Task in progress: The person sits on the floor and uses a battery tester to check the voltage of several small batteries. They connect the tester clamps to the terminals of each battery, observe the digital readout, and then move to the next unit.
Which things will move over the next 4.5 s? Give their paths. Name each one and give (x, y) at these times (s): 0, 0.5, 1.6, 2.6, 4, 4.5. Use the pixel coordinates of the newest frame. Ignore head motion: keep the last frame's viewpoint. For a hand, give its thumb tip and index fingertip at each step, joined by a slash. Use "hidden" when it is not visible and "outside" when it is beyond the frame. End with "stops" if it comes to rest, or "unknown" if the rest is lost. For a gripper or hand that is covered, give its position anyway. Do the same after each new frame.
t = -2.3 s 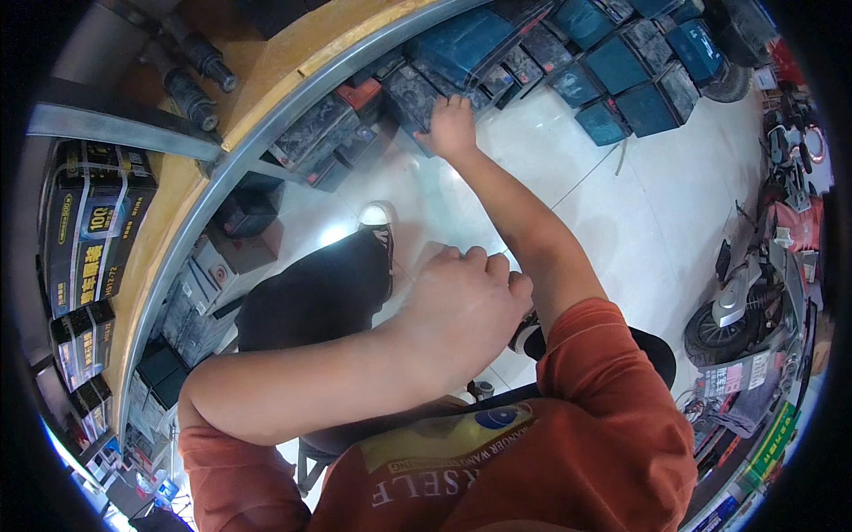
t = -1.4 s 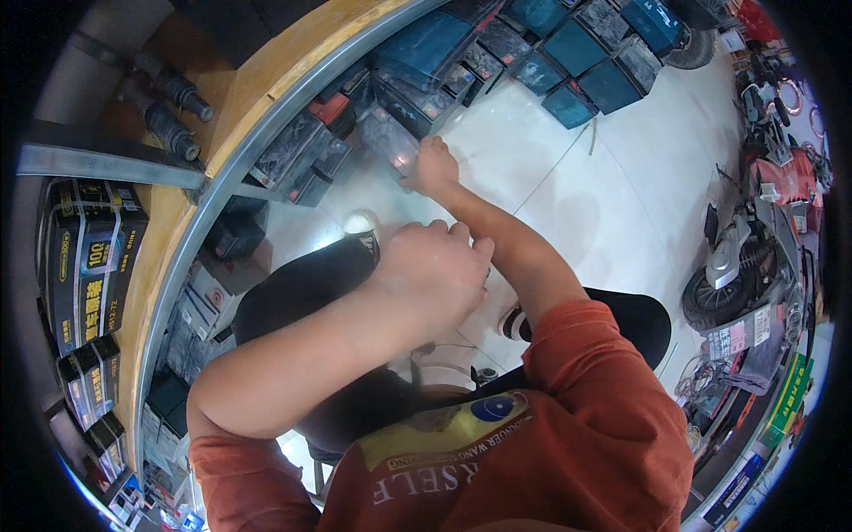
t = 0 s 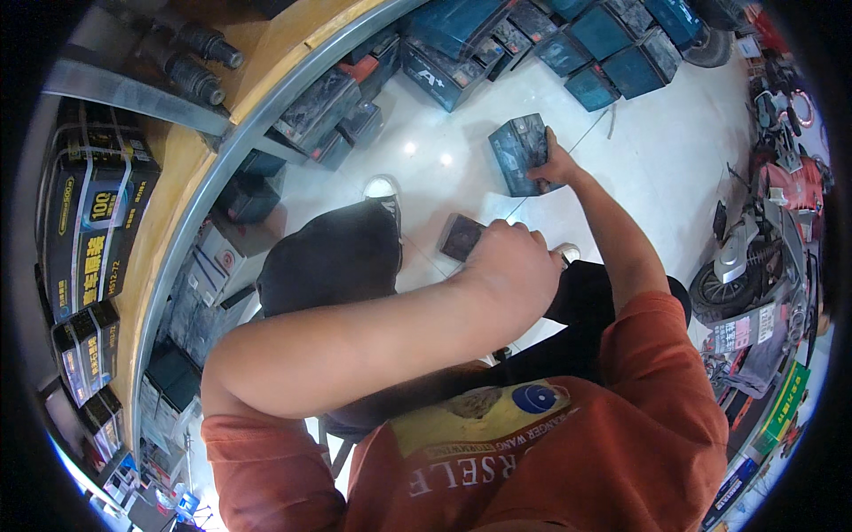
dusty dark battery with glossy top: (519, 156) (518, 155) (527, 157) (503, 192) (534, 186) (534, 186)
dusty grey A+ battery: (439, 74) (439, 74) (439, 74) (439, 74) (454, 92) (475, 107)
left hand: (521, 287)/(526, 267) (516, 318)/(518, 309) (505, 314)/(511, 302) (513, 288)/(516, 278) (507, 280)/(511, 251) (505, 275)/(509, 242)
right hand: (529, 174)/(550, 125) (534, 176)/(552, 126) (541, 198)/(555, 163) (525, 226)/(524, 190) (473, 120)/(490, 95) (493, 136)/(508, 108)

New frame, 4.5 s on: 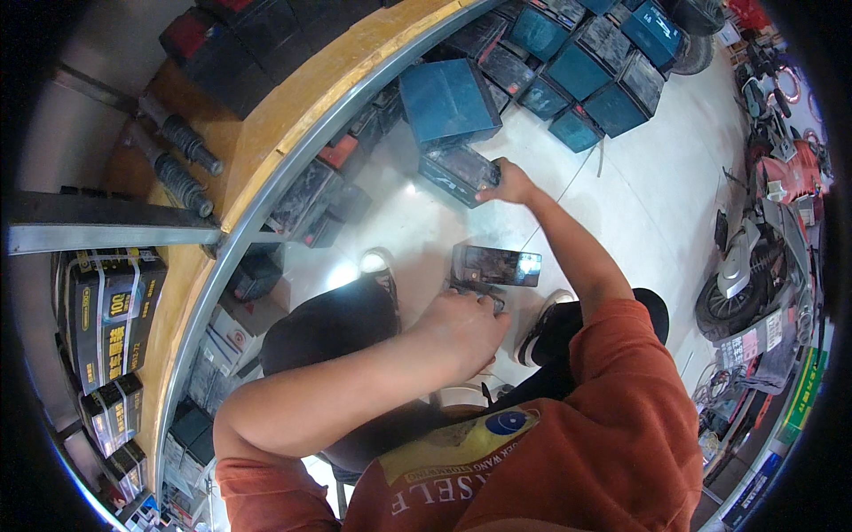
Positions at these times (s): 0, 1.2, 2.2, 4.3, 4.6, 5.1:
dark teal A+ battery: (449, 102) (497, 134) (530, 157) (555, 187) stops
left hand: (484, 358)/(488, 325) (505, 309)/(500, 281) (510, 284)/(506, 255) (481, 234)/(482, 211) (473, 228)/(475, 206) (467, 225)/(470, 201)
right hand: (479, 199)/(493, 164) (517, 161)/(543, 117) (533, 167)/(559, 130) (568, 202)/(582, 181) (568, 201)/(584, 182) (571, 181)/(587, 165)

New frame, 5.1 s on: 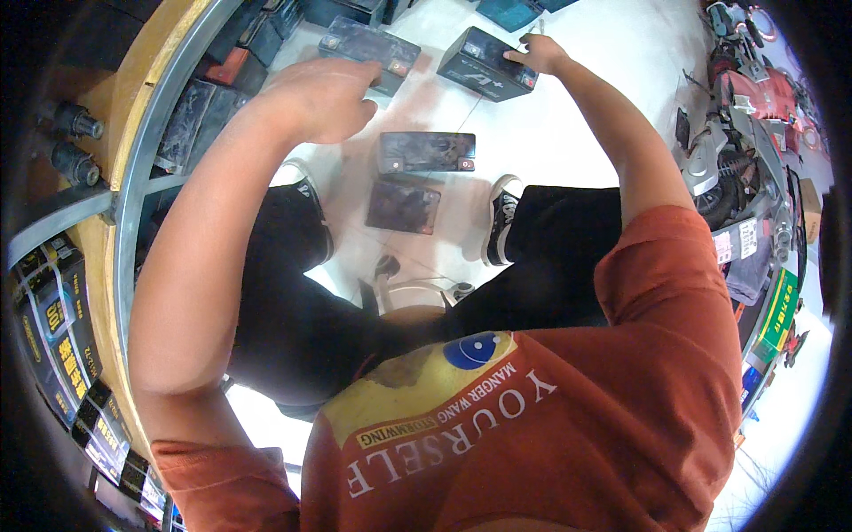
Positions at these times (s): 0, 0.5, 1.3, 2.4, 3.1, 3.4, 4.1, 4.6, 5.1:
dusty dark battery with glossy top: (427, 152) (415, 159) (442, 139) (467, 136) stops
small dark battery: (403, 207) (403, 207) (403, 207) hidden (328, 149) (310, 137) (317, 137) stops
left hand: (366, 102)/(369, 76) (383, 103)/(381, 77) (363, 103)/(369, 83) (410, 211)/(418, 190) (391, 189)/(390, 175) (372, 166)/(375, 141) (418, 142)/(424, 121) (409, 144)/(409, 124) (414, 195)/(409, 174)
right hand: (504, 57)/(523, 41) (431, 174)/(419, 127) (455, 158)/(458, 118) (413, 231)/(408, 197) (342, 154)/(337, 128) (341, 163)/(335, 151) (605, 309)/(608, 306) (539, 348)/(535, 353) (608, 318)/(601, 338)

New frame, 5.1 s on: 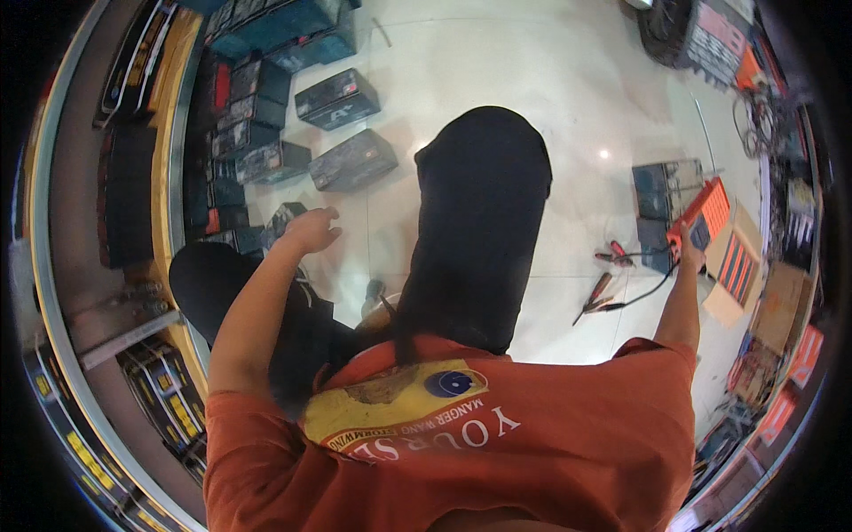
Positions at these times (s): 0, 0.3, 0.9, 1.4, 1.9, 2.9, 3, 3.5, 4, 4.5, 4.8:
dusty dark battery with glossy top: (354, 161) (354, 161) (348, 166) (343, 158) (347, 161) (336, 182) stops
orange battery tester with clamp leads: (700, 218) (695, 214) (662, 54) outside (255, 51) (221, 74) (213, 97) (227, 151) (229, 149) stops
left hand: (338, 232)/(335, 219) (349, 245)/(345, 228) (383, 151)/(381, 126) (363, 209)/(368, 177) (364, 199)/(338, 176) (367, 225)/(359, 202) (361, 234)/(359, 224) (349, 227)/(352, 231) (326, 206)/(332, 214) (249, 188)/(264, 191) (256, 183)/(263, 185)
right hand: (683, 223)/(696, 251) (687, 224)/(694, 252) (699, 115)/(700, 119) outside (280, 17)/(306, 16) (246, 85)/(286, 43) (253, 110)/(280, 55) (273, 161)/(273, 116) (271, 145)/(282, 120) (396, 126)/(391, 125) (401, 134)/(394, 126)

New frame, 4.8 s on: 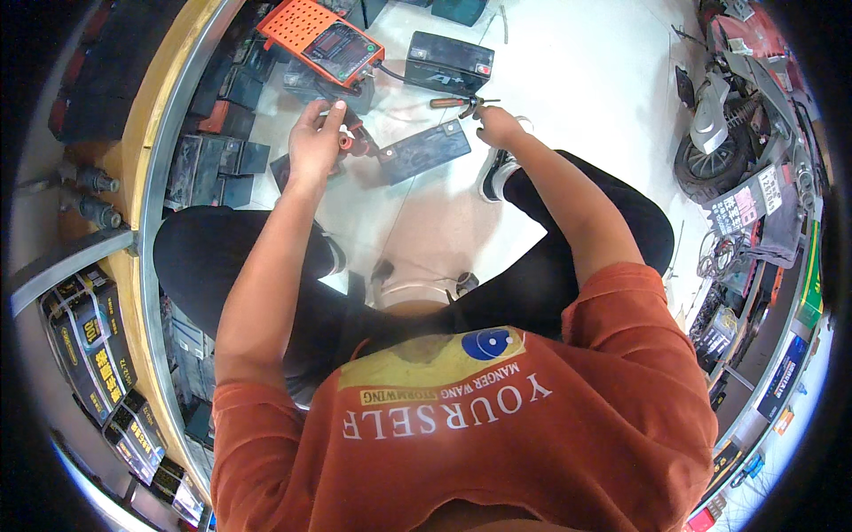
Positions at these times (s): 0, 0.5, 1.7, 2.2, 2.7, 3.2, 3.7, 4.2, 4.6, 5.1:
left hand: (343, 102)/(341, 107) (361, 108)/(359, 114) (369, 114)/(365, 116) (374, 113)/(368, 118) (380, 112)/(373, 118) (409, 109)/(381, 128) (422, 115)/(386, 133) (406, 114)/(384, 130) (391, 112)/(383, 123) (396, 115)/(386, 124)
right hand: (481, 132)/(475, 118) (467, 125)/(460, 111) (479, 79)/(479, 83) (477, 63)/(475, 78) (476, 71)/(476, 74) (463, 85)/(474, 88) (458, 98)/(466, 86) (416, 134)/(409, 105) (430, 135)/(417, 119) (417, 172)/(417, 158)

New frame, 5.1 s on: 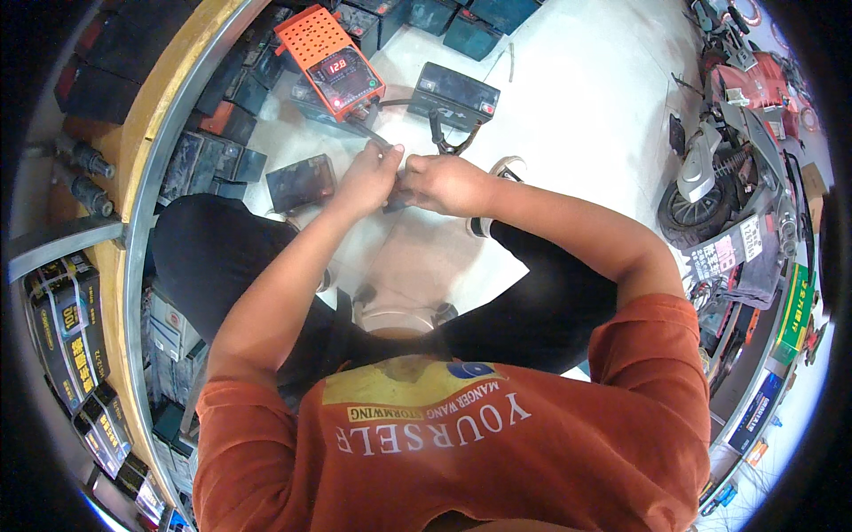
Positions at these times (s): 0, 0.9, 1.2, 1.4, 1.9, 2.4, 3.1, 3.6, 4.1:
left hand: (399, 145)/(386, 152) (367, 133)/(317, 122) (373, 123)/(317, 106) (373, 121)/(317, 103) (367, 118)/(320, 101) (365, 118)/(323, 99) (365, 118)/(316, 105) stops

